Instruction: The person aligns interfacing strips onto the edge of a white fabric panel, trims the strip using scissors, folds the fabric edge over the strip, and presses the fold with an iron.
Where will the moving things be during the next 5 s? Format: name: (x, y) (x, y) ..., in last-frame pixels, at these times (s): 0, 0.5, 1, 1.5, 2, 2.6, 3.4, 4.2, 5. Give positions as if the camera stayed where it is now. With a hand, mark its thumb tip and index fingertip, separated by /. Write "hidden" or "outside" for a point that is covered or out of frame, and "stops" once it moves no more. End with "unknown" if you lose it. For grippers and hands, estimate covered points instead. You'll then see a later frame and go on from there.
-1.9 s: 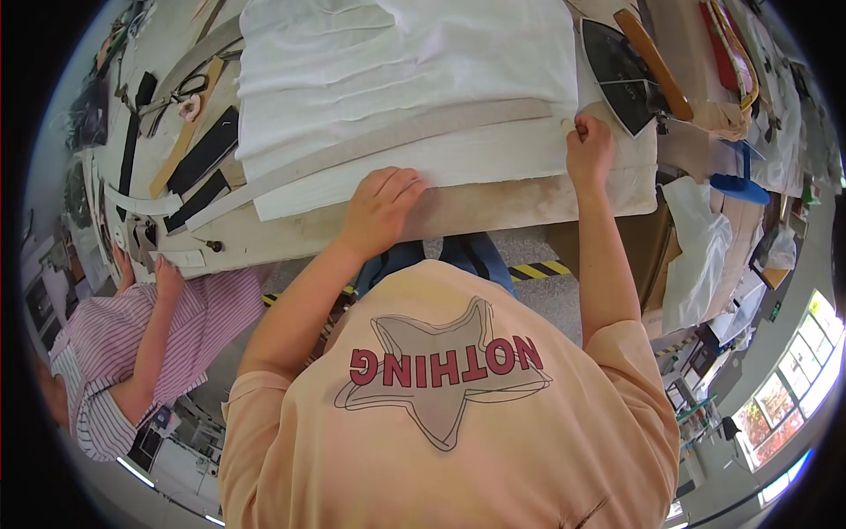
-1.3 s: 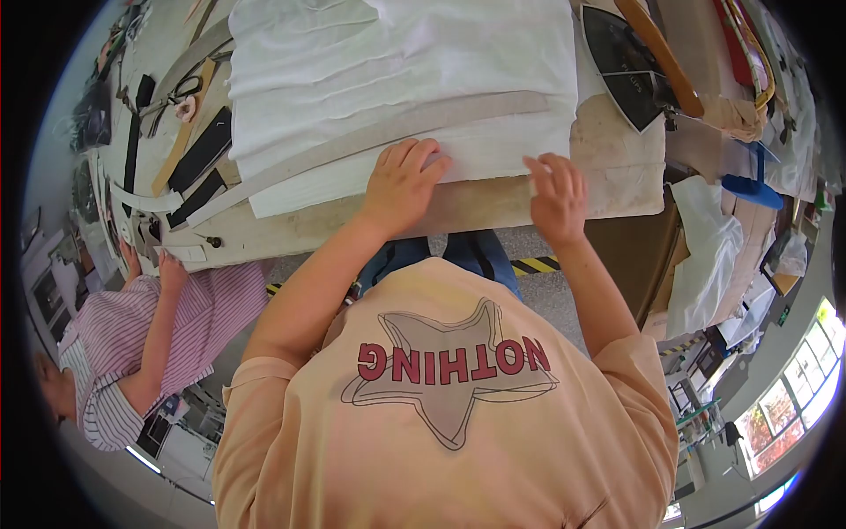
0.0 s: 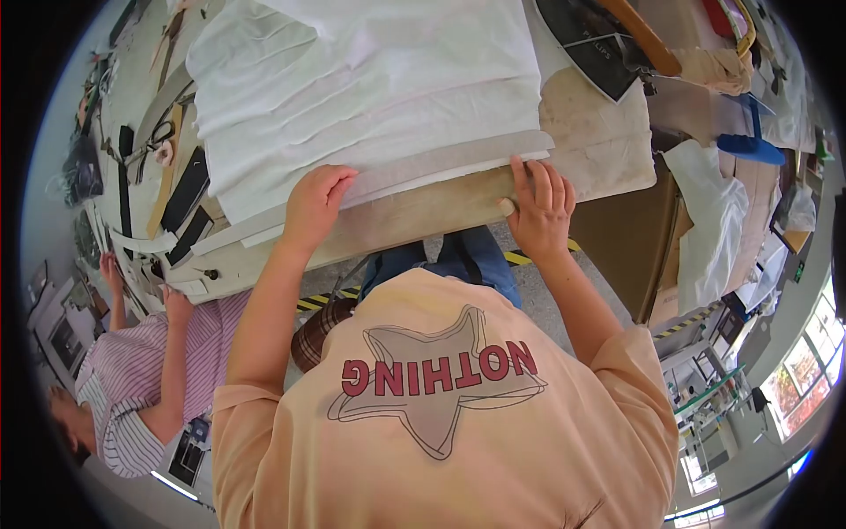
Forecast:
long gray card strip: (368, 184) (369, 184) (355, 190) (342, 192) (351, 188) (351, 189) (350, 192) hidden hidden
white pleated fabric panel: (370, 86) (370, 86) (370, 86) (370, 86) (367, 89) (361, 93) (355, 96) (350, 101) (337, 104)
left hand: (348, 181)/(350, 175) (347, 184)/(350, 177) (288, 207)/(276, 200) (236, 232)/(228, 229) (240, 185)/(234, 176) (232, 176)/(228, 174) (223, 202)/(212, 198) (222, 196)/(216, 196) (214, 197)/(207, 194)
right hand: (501, 201)/(516, 159) (504, 199)/(514, 160) (497, 198)/(488, 159) (498, 196)/(482, 159) stops

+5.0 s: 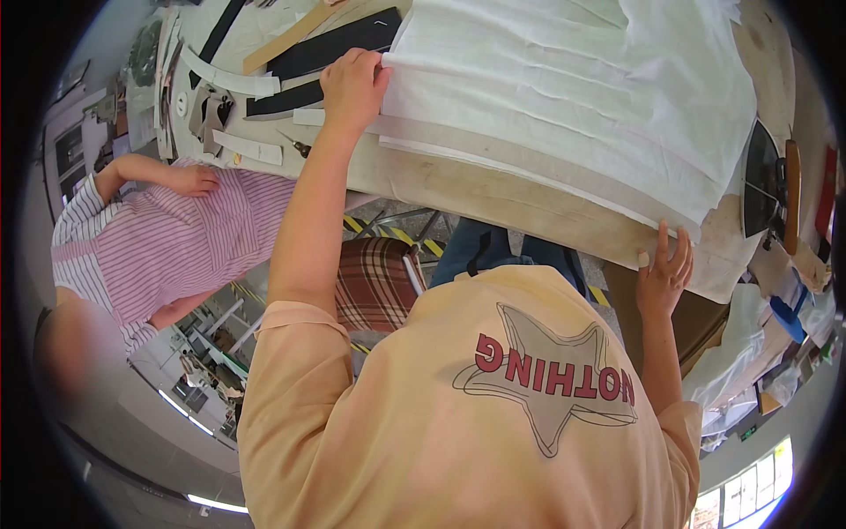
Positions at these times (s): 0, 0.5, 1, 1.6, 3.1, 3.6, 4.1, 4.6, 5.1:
long gray card strip: hidden (505, 152) (539, 162) (570, 174) (598, 185) (567, 171) (583, 178) (569, 172) (561, 169)
black iron with wooden handle: (771, 184) (771, 184) (771, 184) (771, 184) (771, 184) (754, 262) (704, 272) (688, 262) (681, 259)
white pleated fabric panel: (574, 82) (577, 87) (597, 94) (613, 111) (605, 97) (605, 97) (612, 99) (605, 104) (607, 107)
left hand: (386, 72)/(379, 64) (385, 65)/(380, 54) (600, 206)/(618, 195) (655, 196)/(670, 190) (673, 237)/(690, 238) (672, 239)/(688, 237) (660, 232)/(668, 223) (650, 215)/(653, 208) (624, 204)/(626, 198)

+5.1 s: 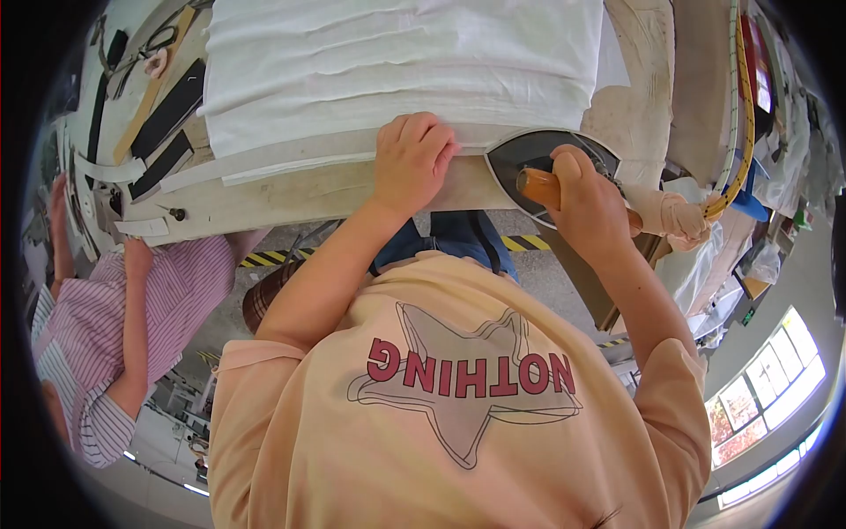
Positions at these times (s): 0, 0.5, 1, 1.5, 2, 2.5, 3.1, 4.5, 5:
long gray card strip: (360, 142) (344, 142) (335, 145) (328, 146) (323, 147) (313, 147) (306, 150) (288, 153) (285, 151)
black iron with wooden handle: (555, 177) (519, 175) (490, 177) (492, 177) (470, 177) (462, 177) (421, 179) (388, 178) (359, 180)
white pleated fabric panel: (402, 56) (394, 56) (379, 59) (369, 55) (366, 61) (356, 63) (349, 69) (324, 77) (324, 74)
left hand: (451, 146)/(447, 139) (416, 150)/(408, 143) (368, 130)/(371, 121) (390, 162)/(386, 150) (385, 145)/(379, 141) (353, 156)/(344, 150) (335, 159)/(325, 152) (297, 169)/(287, 166) (293, 159)/(283, 155)
right hand: (551, 201)/(559, 168) (510, 207)/(512, 166) (479, 204)/(474, 175) (481, 189)/(479, 177) (462, 194)/(452, 172) (453, 197)/(442, 169) (399, 191)/(396, 183) (370, 196)/(357, 178) (336, 195)/(324, 183)

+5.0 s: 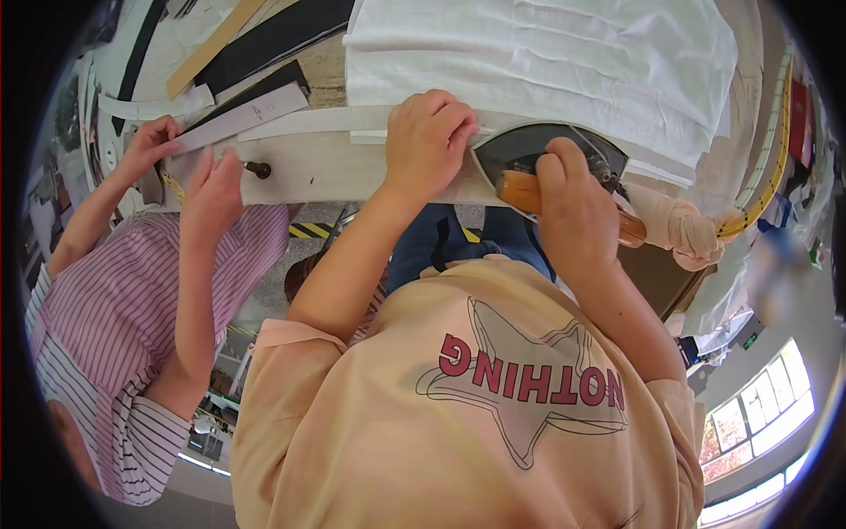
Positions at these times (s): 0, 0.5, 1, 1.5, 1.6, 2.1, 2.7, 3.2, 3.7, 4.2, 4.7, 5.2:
long gray card strip: (481, 120) (478, 122) (471, 119) (464, 118) (465, 117) (465, 118) (461, 116) (463, 115) (468, 115) (468, 115) (499, 117) (481, 137)
black iron with wooden handle: (551, 173) (544, 170) (510, 161) (507, 161) (509, 160) (502, 161) (469, 152) (428, 148) (393, 128) (611, 175) (743, 167) (742, 154)
white pleated fabric panel: (542, 56) (540, 53) (538, 49) (536, 47) (537, 46) (539, 48) (538, 44) (544, 39) (556, 29) stops
left hand: (471, 132)/(466, 124) (433, 133)/(424, 127) (401, 118)/(404, 112) (357, 119)/(365, 109) (363, 126)/(368, 116) (385, 128)/(373, 123) (356, 133)/(343, 128) (343, 121)/(338, 116) (214, 163)/(215, 152) (341, 171)/(348, 157) (495, 130)/(503, 114) (502, 154)/(507, 148)
right hand: (551, 186)/(550, 172) (539, 200)/(539, 166) (499, 193)/(493, 156) (493, 172)/(492, 160) (494, 172)/(493, 160) (487, 174)/(486, 162) (452, 178)/(442, 149) (393, 160)/(388, 150) (332, 149)/(329, 139) (623, 186)/(632, 152) (760, 159)/(769, 149) (723, 185)/(721, 171)

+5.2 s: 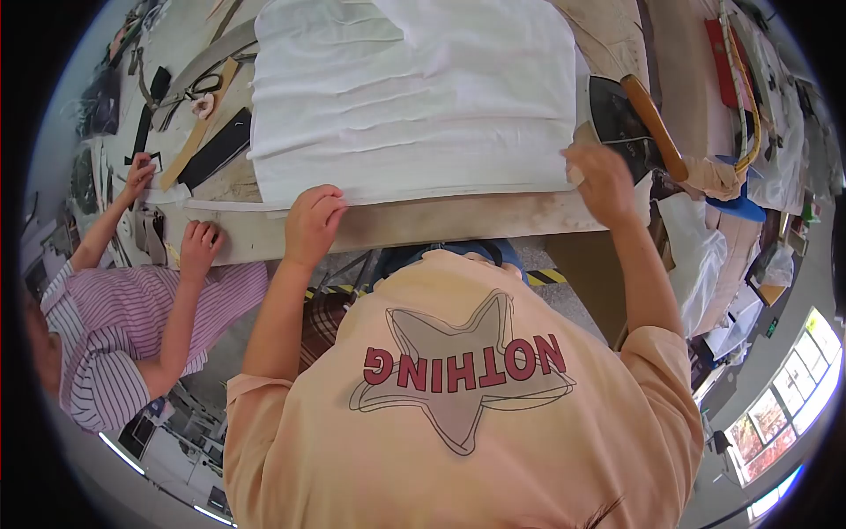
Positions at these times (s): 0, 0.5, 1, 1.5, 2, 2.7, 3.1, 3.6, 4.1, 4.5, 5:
long gray card strip: (370, 197) (391, 110) (258, 94) stops
white pleated fabric panel: (415, 95) (415, 95) (415, 95) (415, 101) (416, 107) (420, 105) (422, 108) (424, 109) (441, 109) (450, 102) (455, 101)
left hand: (341, 210)/(339, 205) (243, 172)/(245, 157) (406, 242)/(424, 225) (411, 206)/(418, 190) (409, 186)/(412, 179) (408, 157)/(405, 151) (407, 162)/(404, 156) (490, 202)/(503, 164) (491, 199)/(501, 165) (497, 170)/(522, 162) (497, 168)/(535, 162)
right hand: (580, 167)/(573, 154) (570, 200)/(555, 174) (515, 214)/(520, 174) (515, 211)/(509, 181) (507, 191)/(502, 177) (519, 160)/(524, 154) (518, 160)/(524, 155) (518, 160)/(527, 154) (565, 164)/(572, 160) stops

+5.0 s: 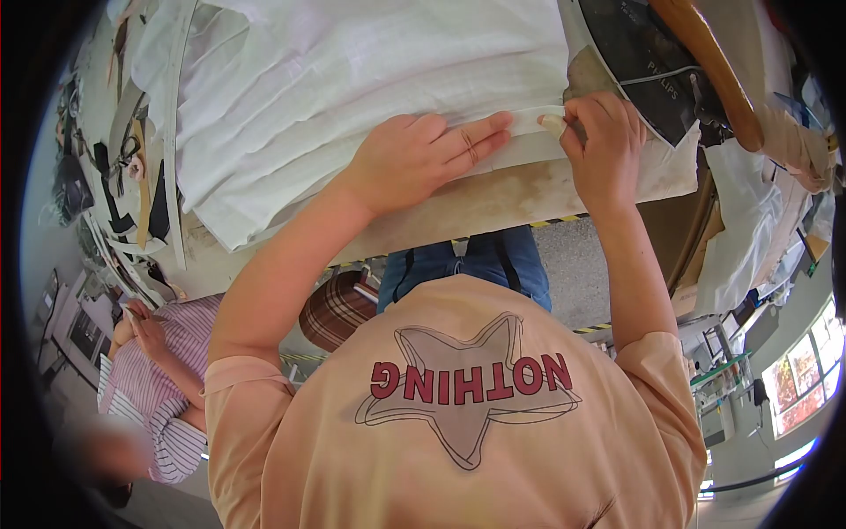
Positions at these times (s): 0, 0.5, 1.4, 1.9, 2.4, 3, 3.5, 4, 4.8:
long gray card strip: (174, 82) (174, 82) (174, 82) (172, 104) hidden (207, 108) (212, 150) (323, 184) (252, 89)
white pleated fabric panel: (373, 61) (373, 59) (319, 31) (319, 31) (319, 31) (319, 31) (319, 31) (319, 31) (341, 57)
left hand: (446, 151)/(503, 131) (447, 152)/(504, 129) (184, 39)/(166, 25) (130, 149)/(120, 119) unknown
right hand: (556, 123)/(571, 115) (559, 144)/(565, 115) (533, 184)/(532, 122) (533, 185)/(534, 123) (532, 191)/(540, 130) unknown

